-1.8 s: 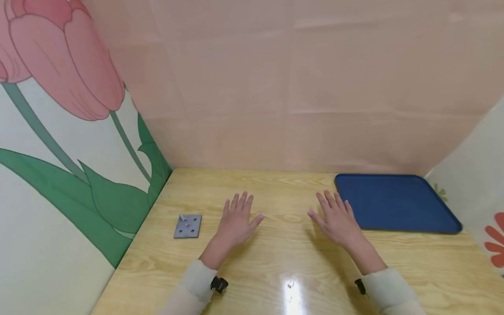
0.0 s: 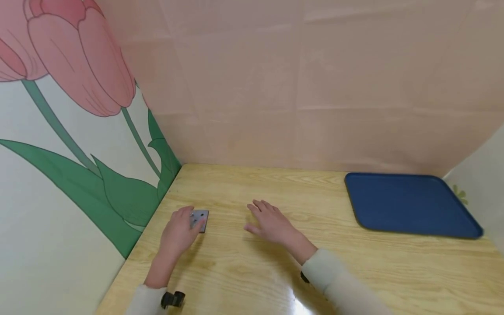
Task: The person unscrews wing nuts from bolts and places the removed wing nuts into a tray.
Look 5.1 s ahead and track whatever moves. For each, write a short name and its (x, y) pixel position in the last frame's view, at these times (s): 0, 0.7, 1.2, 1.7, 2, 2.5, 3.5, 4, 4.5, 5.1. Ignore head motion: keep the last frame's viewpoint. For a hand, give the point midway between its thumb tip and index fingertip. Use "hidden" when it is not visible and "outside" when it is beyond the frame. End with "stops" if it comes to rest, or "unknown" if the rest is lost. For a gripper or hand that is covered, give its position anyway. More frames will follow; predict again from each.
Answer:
grey square plate with holes and bolt: (198, 220) (198, 220) (198, 220) (196, 221) (195, 221) (198, 222) (220, 214) (243, 219) (263, 221) (280, 225)
small metal wing nut: (191, 214) (191, 214) (191, 214) (191, 215) (191, 215) (191, 216) (216, 207) (241, 209) (262, 212) (278, 214)
left hand: (207, 214) (196, 217) (198, 220) (199, 224) (199, 224) (199, 224) (220, 210) (245, 212) (270, 219) (287, 222)

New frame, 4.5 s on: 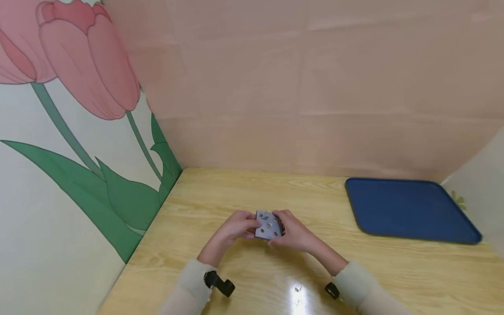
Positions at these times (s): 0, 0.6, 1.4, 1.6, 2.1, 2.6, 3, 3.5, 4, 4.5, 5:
grey square plate with holes and bolt: (268, 225) (285, 228) (293, 237) stops
small metal wing nut: (264, 216) (280, 218) (290, 225) (291, 225) stops
left hand: (271, 223) (288, 226) (297, 231) stops
right hand: (280, 226) (297, 225) (299, 226) (300, 228) (301, 222) (303, 224) (301, 226) stops

